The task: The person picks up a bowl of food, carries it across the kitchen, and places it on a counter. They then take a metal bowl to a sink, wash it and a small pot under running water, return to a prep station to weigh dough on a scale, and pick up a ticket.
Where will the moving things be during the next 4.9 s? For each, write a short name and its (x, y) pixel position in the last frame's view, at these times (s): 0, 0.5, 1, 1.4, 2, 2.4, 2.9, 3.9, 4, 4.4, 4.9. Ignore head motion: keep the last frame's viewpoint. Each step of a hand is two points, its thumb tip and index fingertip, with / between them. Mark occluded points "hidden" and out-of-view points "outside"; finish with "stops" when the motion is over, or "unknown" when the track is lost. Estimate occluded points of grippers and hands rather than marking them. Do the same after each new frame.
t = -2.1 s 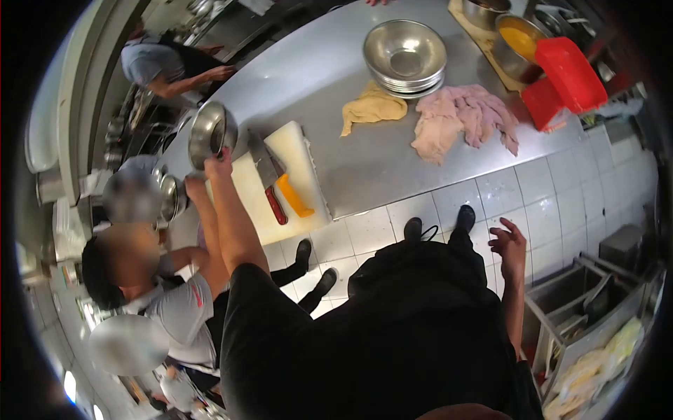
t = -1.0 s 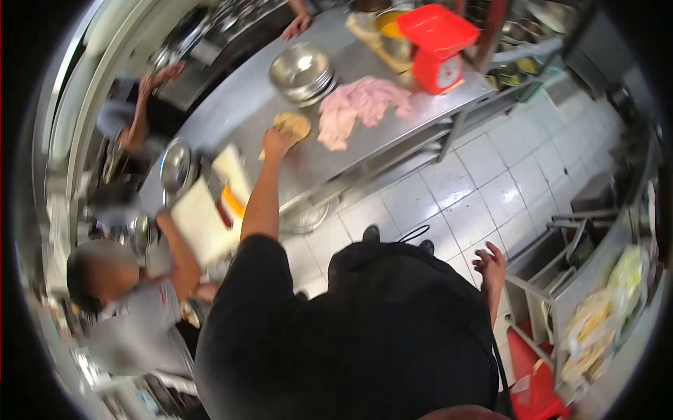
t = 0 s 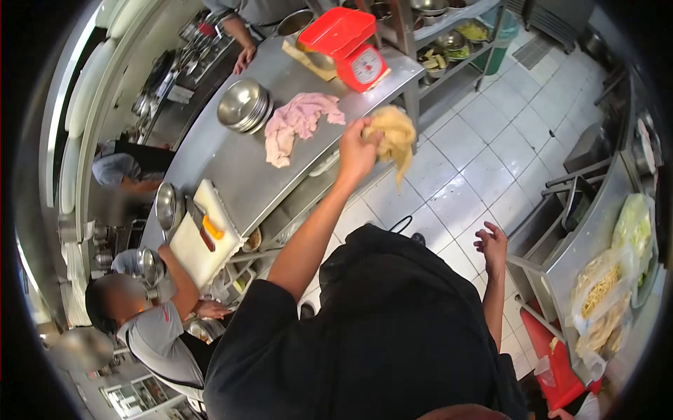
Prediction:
yellow cloth: (392, 134) (414, 66) (434, 98) (435, 125) (340, 18) (337, 32) (353, 27) (383, 104) (383, 105) (352, 114) (312, 97)
pink cloth: (299, 121) (299, 121) (299, 121) (299, 121) (299, 121) (299, 121) (299, 121) (299, 121) (292, 127) (291, 147) (249, 173)
left hand: (379, 135)/(374, 123) (415, 71)/(409, 59) (428, 102)/(423, 92) (425, 133)/(420, 116) (321, 45)/(329, 46) (325, 48)/(330, 48) (317, 50)/(328, 48) (326, 83)/(315, 77) (310, 98)/(295, 90) (286, 147)/(278, 136) (236, 155)/(227, 153)
right hand: (482, 231)/(484, 223) (496, 246)/(500, 243) (492, 199)/(495, 195) (427, 115)/(435, 104) (316, 9)/outside (327, 39)/(328, 27) (330, 18)/(319, 13) (366, 94)/(360, 78) (364, 96)/(360, 78) (330, 106)/(325, 90) (299, 100)/(289, 80)

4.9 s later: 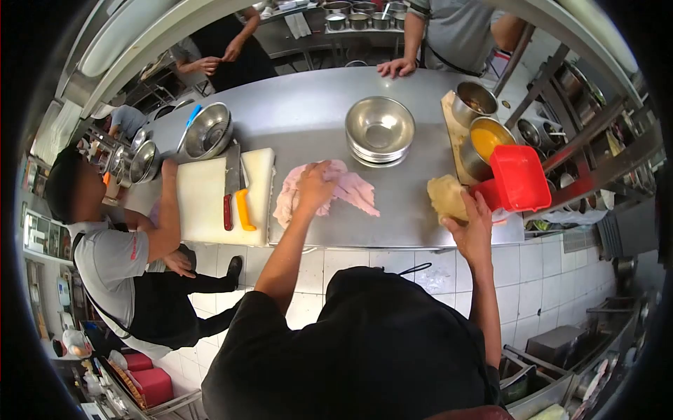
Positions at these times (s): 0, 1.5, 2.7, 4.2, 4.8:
white paper ticket: hidden (91, 154) (135, 90) (82, 57) hidden
left hand: (338, 178)/(328, 162) (115, 134)/(112, 141) (119, 86)/(117, 94) (75, 56)/(75, 58) (86, 68)/(85, 68)
right hand: (457, 217)/(468, 194) (495, 304)/(497, 294) (410, 308)/(417, 298) (366, 287)/(375, 281) (351, 279)/(361, 271)

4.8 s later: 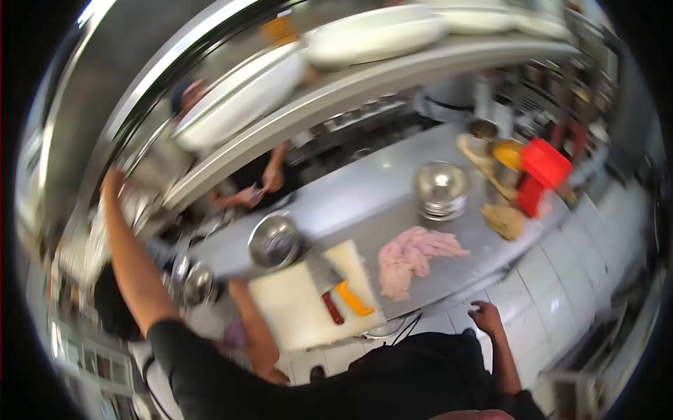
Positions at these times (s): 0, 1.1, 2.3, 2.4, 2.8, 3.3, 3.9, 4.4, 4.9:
left hand: (121, 175)/(120, 175) (623, 296)/(626, 292) (652, 234)/(651, 230) (655, 231)/(653, 228) (646, 206)/(643, 204) (628, 174)/(624, 175) (611, 148)/(608, 151) (604, 145)/(601, 149) (595, 147)/(593, 150)
right hand: (470, 313)/(473, 304) (559, 345)/(557, 343) (633, 291)/(632, 292) (633, 292)/(632, 292) (644, 250)/(642, 250) (629, 167)/(625, 166) (615, 147)/(611, 147) (611, 140)/(606, 140) (611, 140)/(607, 141)

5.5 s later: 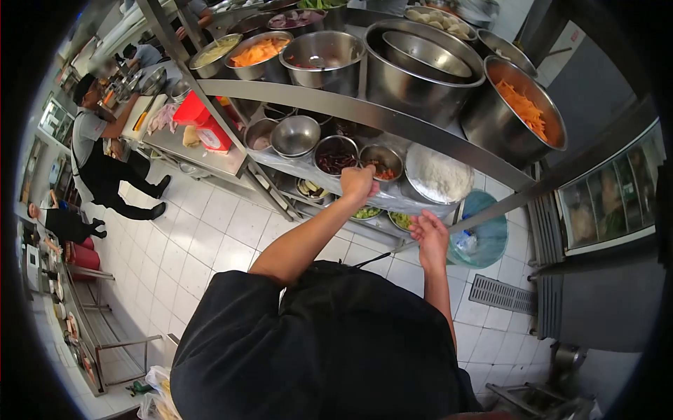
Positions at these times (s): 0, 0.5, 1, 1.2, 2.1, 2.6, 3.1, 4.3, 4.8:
steel pot of chopped chili with spoon: (381, 164) (381, 165) (376, 170) (383, 185) (406, 35) (372, 7) (355, 25) (362, 24) hidden
left hand: (373, 169)/(373, 178) (367, 169)/(366, 178) (361, 177)/(360, 186) (360, 191)/(358, 202) (342, 217)/(338, 222) (307, 219)/(303, 223) (329, 222)/(324, 226) (289, 178)/(291, 179) (304, 189)/(307, 188)
right hand: (422, 218)/(422, 212) (406, 215)/(409, 208) (388, 212)/(393, 196) (390, 221)/(391, 207) (426, 76)/(433, 55) (359, 3)/outside (357, 12)/(367, 8) (405, 226)/(405, 222) (362, 243)/(364, 238)

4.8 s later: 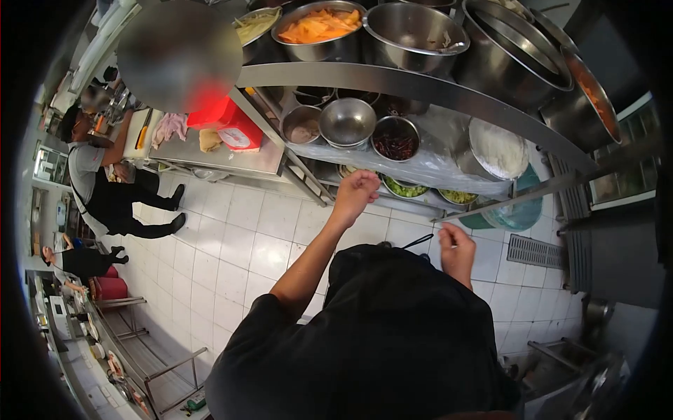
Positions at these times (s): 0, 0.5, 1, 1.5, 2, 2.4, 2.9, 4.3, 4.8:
steel bowl of white powder: (497, 148) (497, 148) (497, 148) (499, 146) (489, 144) (465, 139) (479, 146) hidden hidden
left hand: (375, 181)/(377, 179) (401, 201)/(402, 203) (479, 218)/(473, 224) (473, 149)/(467, 153) (462, 146)/(457, 148) (434, 145)/(431, 148) (445, 151)/(438, 166) (615, 327)/(611, 326) (595, 378)/(594, 378)
right hand: (447, 231)/(446, 225) (448, 248)/(449, 242) (493, 274)/(491, 268) (501, 262)/(497, 255) (489, 252)/(486, 245) (476, 240)/(473, 234) (496, 278)/(494, 273) (556, 402)/(548, 407) outside

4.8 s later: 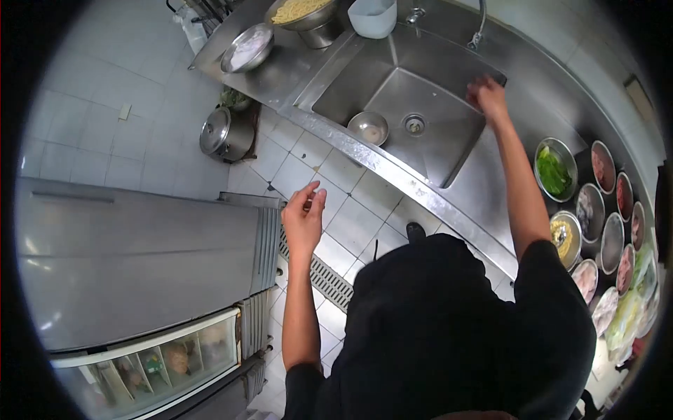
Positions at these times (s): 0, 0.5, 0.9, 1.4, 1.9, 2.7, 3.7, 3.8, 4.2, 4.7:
small steel bowl: (368, 129) (364, 121) (372, 135) (425, 112) (430, 106) (425, 109) (422, 122) (427, 123) (426, 121) (414, 109)
left hand: (323, 193)/(319, 184) (377, 104)/(379, 98) (377, 119)/(381, 112) (410, 108)/(409, 106) (412, 100)/(411, 99) (406, 97)/(404, 94) (406, 103)/(404, 100) (408, 104)/(404, 100) (409, 101)/(410, 101) (402, 97)/(410, 96)
right hand: (474, 87)/(480, 77) (438, 72)/(439, 69) (419, 78)/(421, 78) (435, 107)/(439, 105) (430, 95)/(431, 94) (423, 75)/(424, 74) (420, 76)/(421, 80) (422, 81)/(424, 85) (422, 68)/(424, 72) (434, 89)/(438, 85)

